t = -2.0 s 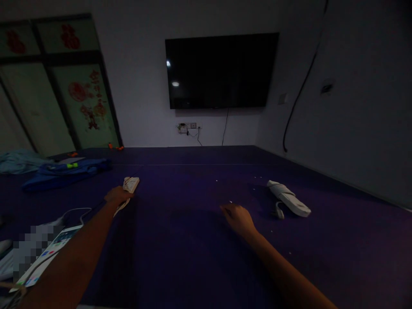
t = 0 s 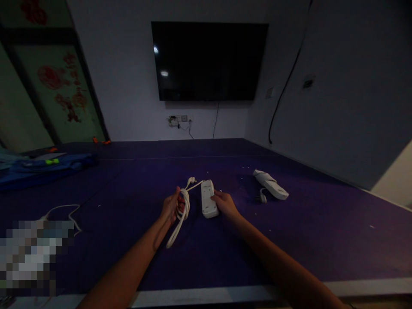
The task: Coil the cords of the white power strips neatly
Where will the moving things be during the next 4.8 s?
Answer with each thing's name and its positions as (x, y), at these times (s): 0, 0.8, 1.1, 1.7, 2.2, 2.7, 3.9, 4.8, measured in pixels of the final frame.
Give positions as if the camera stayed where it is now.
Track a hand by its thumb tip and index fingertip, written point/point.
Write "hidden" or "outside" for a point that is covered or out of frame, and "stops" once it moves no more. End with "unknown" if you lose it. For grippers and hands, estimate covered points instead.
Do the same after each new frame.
right hand: (212, 197)/(206, 194) (208, 200)/(205, 185) (193, 230)/(186, 216) (197, 217)/(196, 203) (201, 209)/(199, 195) (199, 209)/(198, 192) (202, 205)/(201, 189) (204, 206)/(204, 185)

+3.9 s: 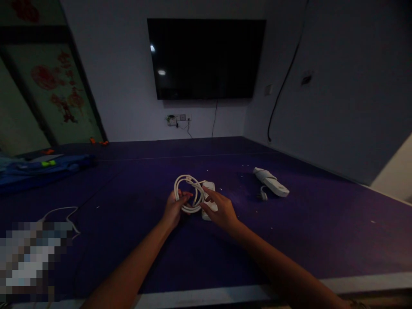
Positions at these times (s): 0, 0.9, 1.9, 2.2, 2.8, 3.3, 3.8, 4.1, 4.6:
white power strip with cord: (208, 199) (207, 199) (209, 201) (209, 201) (209, 200) (210, 199) (210, 200) (206, 199) (197, 204)
left hand: (191, 196)/(182, 194) (196, 197)/(190, 197) (193, 195)/(189, 194) (194, 196)/(192, 198) (202, 209)/(203, 209) (208, 223)/(215, 212) (206, 223)/(214, 214) (204, 220)/(207, 213) (205, 217)/(195, 195)
right hand: (202, 205)/(201, 188) (204, 206)/(204, 185) (230, 187)/(219, 175) (240, 182)/(233, 170) (242, 184)/(238, 182) (212, 193)/(214, 200) (211, 203)/(214, 202) (214, 202)/(210, 199) (209, 196)/(204, 187)

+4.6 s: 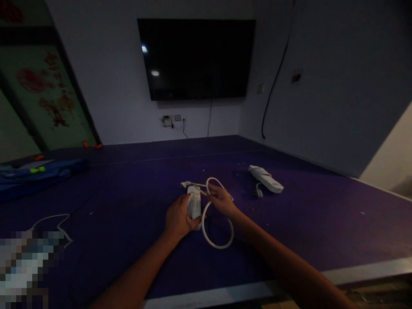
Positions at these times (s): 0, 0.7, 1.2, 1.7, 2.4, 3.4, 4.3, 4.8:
white power strip with cord: (194, 204) (189, 198) (172, 185) (152, 183) (171, 182) (159, 187) (159, 183) (170, 183)
left hand: (202, 217)/(192, 196) (189, 205)/(180, 188) (163, 193)/(167, 182) (142, 190)/(148, 179) (167, 186)/(171, 177) (155, 186)/(160, 180) (155, 184)/(160, 175) (171, 191)/(168, 177)
right hand: (205, 196)/(200, 187) (217, 182)/(216, 172) (230, 174)/(225, 171) (205, 200)/(203, 195) (204, 199)/(196, 186) (179, 251)/(177, 241) (196, 214)/(191, 211) (213, 194)/(207, 194)

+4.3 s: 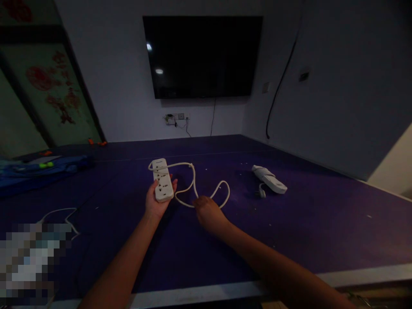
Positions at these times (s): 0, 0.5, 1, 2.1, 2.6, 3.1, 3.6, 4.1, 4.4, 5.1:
white power strip with cord: (162, 180) (174, 180) (186, 187) (182, 186) (187, 191) (191, 203) (197, 200) (195, 190) (189, 185) (191, 193)
left hand: (159, 181)/(164, 173) (174, 188)/(171, 174) (186, 195)/(183, 180) (183, 193)/(181, 180) (179, 201)/(191, 185) (180, 202)/(199, 216) (190, 197)/(201, 200) (201, 208)/(179, 180) (196, 204)/(176, 179) (196, 211)/(182, 179)
right hand: (198, 211)/(193, 209) (216, 192)/(209, 192) (206, 202)/(202, 202) (202, 196)/(200, 192) (214, 185)/(214, 192) (214, 197)/(202, 180) (211, 194)/(205, 176) (204, 194)/(203, 178) (203, 192)/(203, 195) (214, 180)/(212, 188)

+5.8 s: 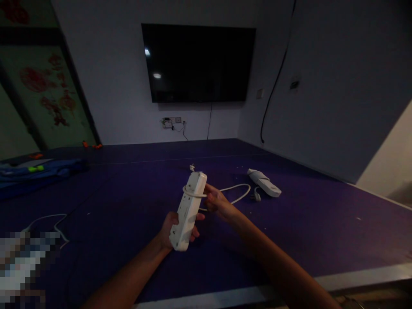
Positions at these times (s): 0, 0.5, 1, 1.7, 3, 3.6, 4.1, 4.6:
white power strip with cord: (189, 211) (191, 211) (195, 194) (191, 205) (189, 215) (192, 217) (196, 201) (188, 207)
left hand: (179, 222)/(202, 217) (186, 216)/(208, 214) (195, 209)/(185, 185) (196, 211)/(179, 187) (183, 219)/(199, 218) (190, 206)/(202, 211) (204, 223)/(187, 189) (196, 212)/(190, 195)
right hand: (208, 197)/(196, 184) (207, 196)/(202, 186) (202, 194)/(208, 180) (198, 196)/(202, 177) (206, 205)/(195, 195) (202, 200)/(196, 191) (196, 201)/(200, 181) (197, 198)/(196, 184)

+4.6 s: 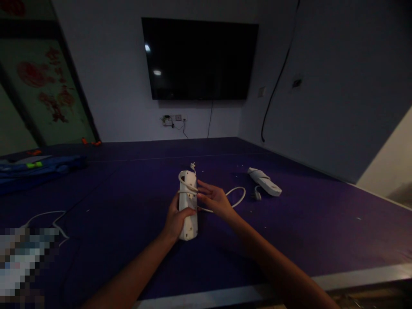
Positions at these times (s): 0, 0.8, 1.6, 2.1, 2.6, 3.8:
white power strip with cord: (188, 205) (190, 210) (186, 213) (192, 206) (193, 197) (195, 208)
left hand: (196, 211)/(190, 193) (190, 219)/(196, 193) (181, 216)/(200, 208) (193, 203)/(183, 186) (198, 212)/(183, 185) (195, 214)/(197, 197)
right hand: (197, 196)/(196, 182) (203, 201)/(193, 192) (200, 203)/(194, 195) (199, 196)/(194, 190) (194, 201)/(193, 188) (198, 201)/(201, 177)

